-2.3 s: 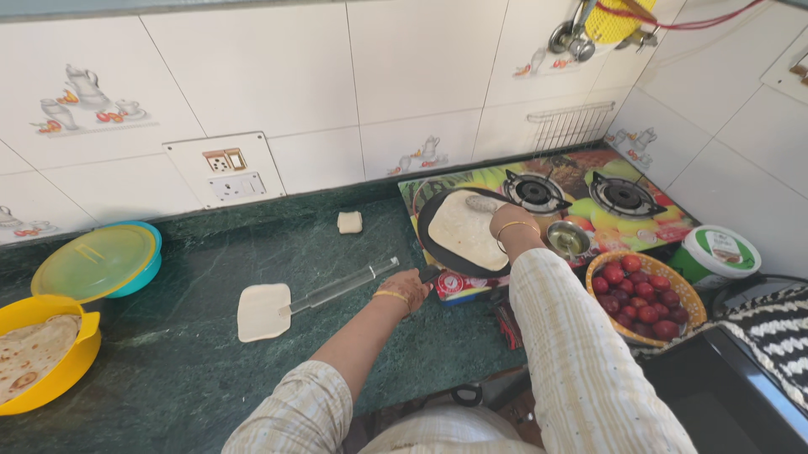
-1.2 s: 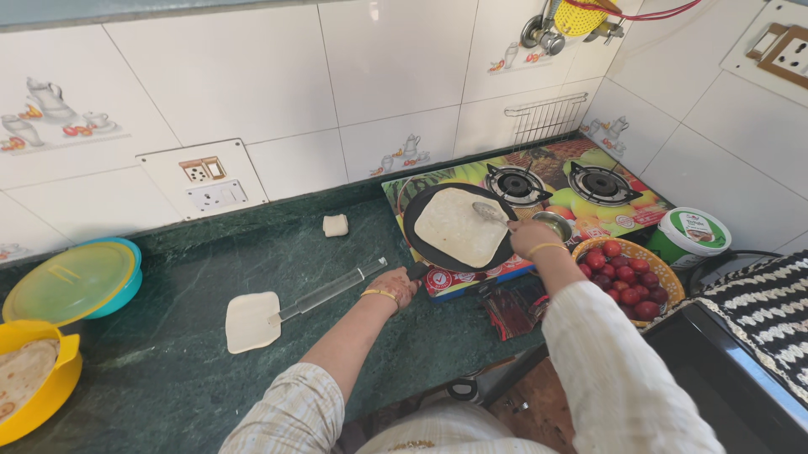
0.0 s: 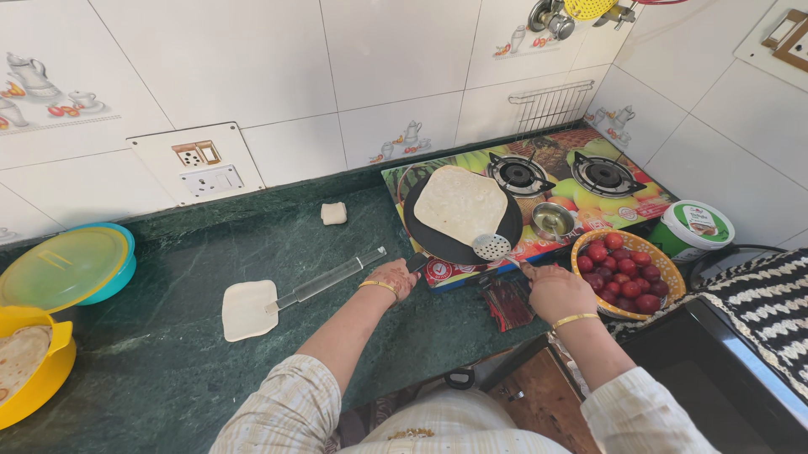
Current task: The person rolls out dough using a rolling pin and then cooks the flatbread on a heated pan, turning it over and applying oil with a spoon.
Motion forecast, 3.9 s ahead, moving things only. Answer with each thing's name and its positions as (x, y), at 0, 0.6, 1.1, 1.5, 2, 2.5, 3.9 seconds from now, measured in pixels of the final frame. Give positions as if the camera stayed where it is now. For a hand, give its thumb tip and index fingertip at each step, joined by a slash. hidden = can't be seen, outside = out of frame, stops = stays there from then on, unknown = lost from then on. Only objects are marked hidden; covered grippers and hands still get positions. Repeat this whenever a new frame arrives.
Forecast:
perforated steel spatula: (510, 259) (490, 257) (487, 254) (478, 243) (488, 225) (478, 223) (545, 226)
left hand: (416, 276)/(405, 260) (415, 264)/(415, 264) (411, 284)/(406, 278) (411, 284)/(406, 278) (410, 283)/(407, 276) stops
right hand: (531, 285)/(530, 278) (513, 284)/(510, 275) (508, 272)/(504, 260) (497, 264)/(488, 250) (501, 245)/(501, 237) (497, 239)/(484, 228) (567, 238)/(573, 236)

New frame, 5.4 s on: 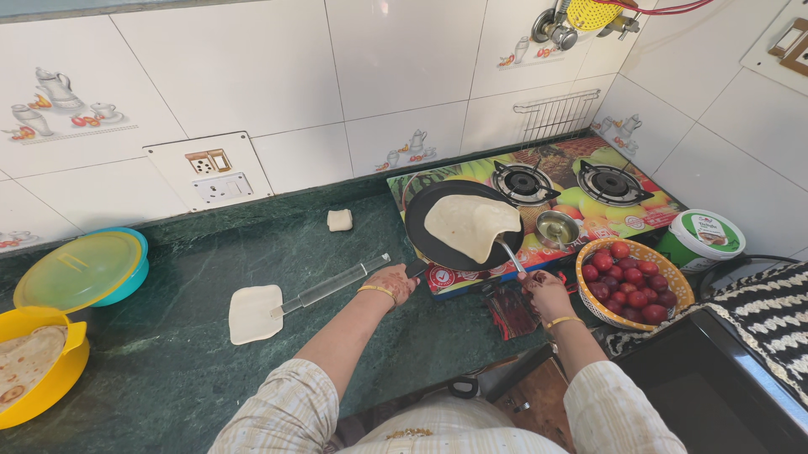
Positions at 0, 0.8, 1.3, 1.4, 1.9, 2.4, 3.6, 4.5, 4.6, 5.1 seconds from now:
square flatbread with brown spots: (471, 223) (457, 212) (456, 218) (456, 218) (456, 218) (453, 215) (469, 221) stops
perforated steel spatula: (508, 250) (488, 214) (499, 231) (517, 216) (541, 247) (527, 249) (490, 264) (472, 234) (471, 239) (483, 228)
right hand: (520, 275)/(520, 282) (503, 235)/(518, 233) (534, 240)/(540, 235) (547, 238)/(546, 227) (567, 253)/(579, 253) (559, 260)/(554, 261) (510, 292)/(507, 278) (488, 252)/(485, 242) (485, 259)/(483, 248) (500, 254)/(494, 239)

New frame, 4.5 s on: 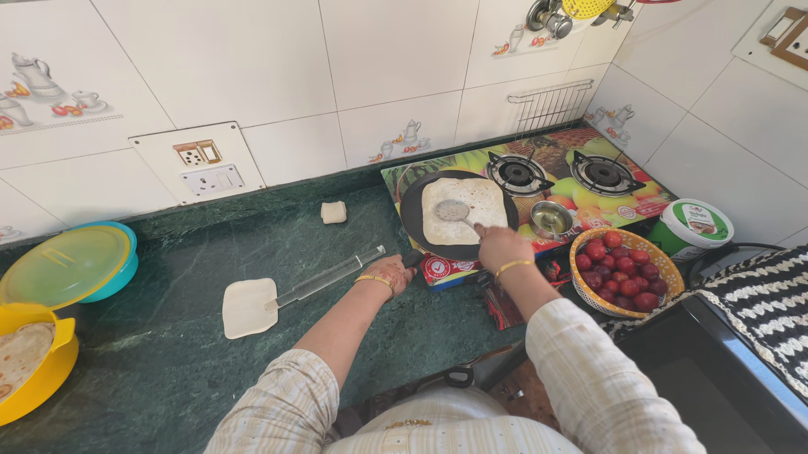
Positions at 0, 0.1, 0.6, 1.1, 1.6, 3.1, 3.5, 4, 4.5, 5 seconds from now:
perforated steel spatula: (470, 223) (468, 228) (479, 217) (488, 327) (419, 321) stops
small steel spoon: (561, 232) (561, 232) (561, 232) (561, 232) (561, 232) (561, 220) (560, 230) (482, 234) (451, 202) (430, 203)
right hand: (484, 241)/(481, 231) (481, 248)/(480, 238) (496, 244)/(490, 229) (515, 353)/(506, 334) (447, 339)/(443, 319) (580, 232)/(574, 229) (580, 239)/(577, 236) (507, 235)/(502, 232) (471, 205)/(464, 207) (450, 199)/(441, 198)

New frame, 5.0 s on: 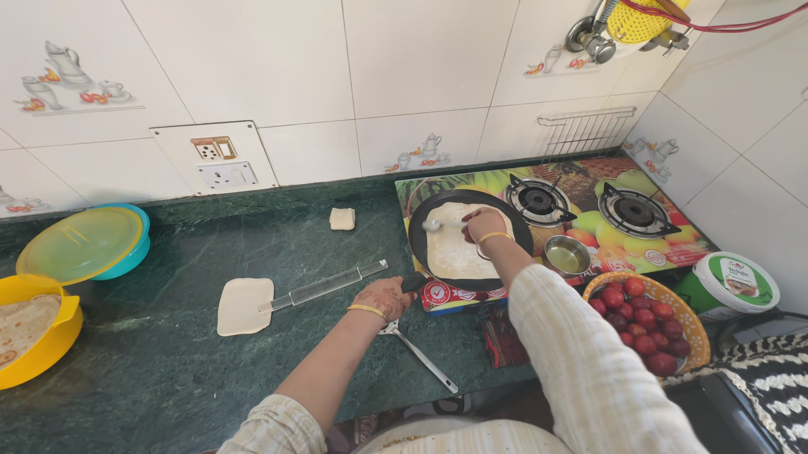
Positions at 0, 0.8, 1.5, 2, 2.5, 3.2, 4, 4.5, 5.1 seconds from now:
small steel spoon: (448, 226) (510, 263) (581, 254) (575, 267) (537, 240) (486, 229) (498, 232) (484, 274) (520, 228)
right hand: (471, 220)/(462, 219) (525, 276)/(525, 278) (602, 265)/(599, 268) (594, 275)/(590, 276) (570, 248)/(562, 245) (505, 232)/(498, 232) (513, 245)/(503, 242) (512, 273)/(505, 272) (539, 231)/(542, 233)

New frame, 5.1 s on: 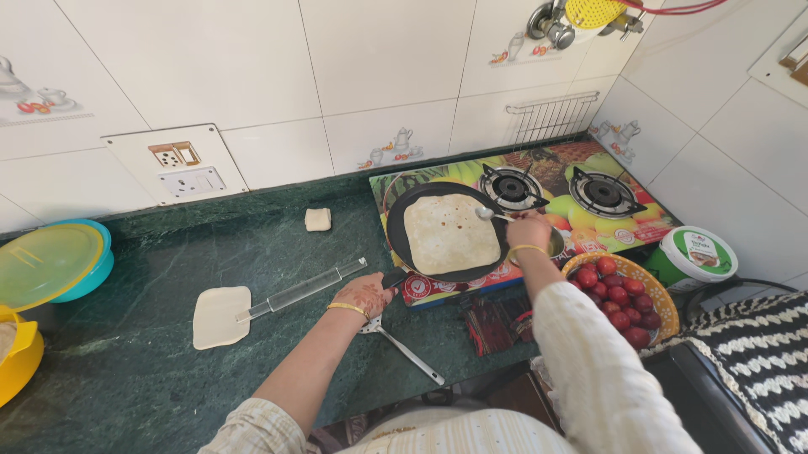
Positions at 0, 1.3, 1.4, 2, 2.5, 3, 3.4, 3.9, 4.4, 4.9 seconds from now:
small steel spoon: (497, 216) (448, 222) (453, 234) (470, 265) (485, 268) (492, 264) (482, 258) (461, 196) (450, 218) (464, 263)
right hand: (516, 217)/(519, 219) (470, 218)/(462, 217) (476, 228)/(468, 226) (493, 260)/(484, 260) (512, 270)/(509, 269) (509, 269)/(503, 267) (504, 263)/(502, 266) (479, 205)/(482, 209) (471, 205)/(469, 210) (495, 250)/(488, 250)

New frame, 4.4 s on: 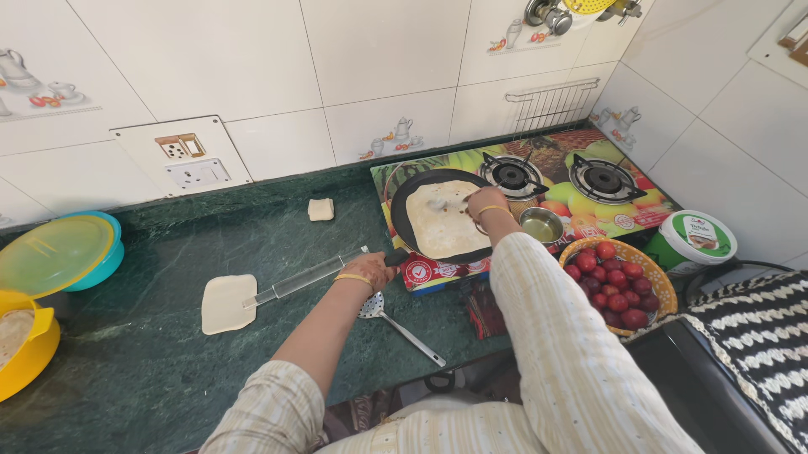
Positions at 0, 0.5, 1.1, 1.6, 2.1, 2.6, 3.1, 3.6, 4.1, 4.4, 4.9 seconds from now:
perforated steel spatula: (400, 328) (400, 328) (400, 328) (400, 328) (400, 328) (394, 334) (482, 314) (520, 261) (507, 261) (511, 263) (486, 258)
small steel spoon: (452, 206) (464, 250) (497, 246) (471, 251) (538, 245) (532, 258) stops
left hand: (394, 269)/(388, 261) (391, 274)/(390, 267) (391, 270)/(384, 259) (386, 276)/(380, 264) (382, 276)/(384, 263) (395, 276)/(382, 270) (389, 273)/(386, 267) (386, 266)/(386, 256) (389, 272)/(385, 261) (384, 266)/(386, 259) (379, 283)/(388, 277)
right hand: (473, 195)/(471, 200) (497, 240)/(491, 240) (526, 244)/(526, 248) (509, 249)/(505, 244) (546, 253)/(561, 246) (407, 363)/(415, 342) (506, 338)/(500, 320) (549, 262)/(551, 264) (532, 253)/(531, 245) (539, 263)/(540, 266) (495, 273)/(504, 272)

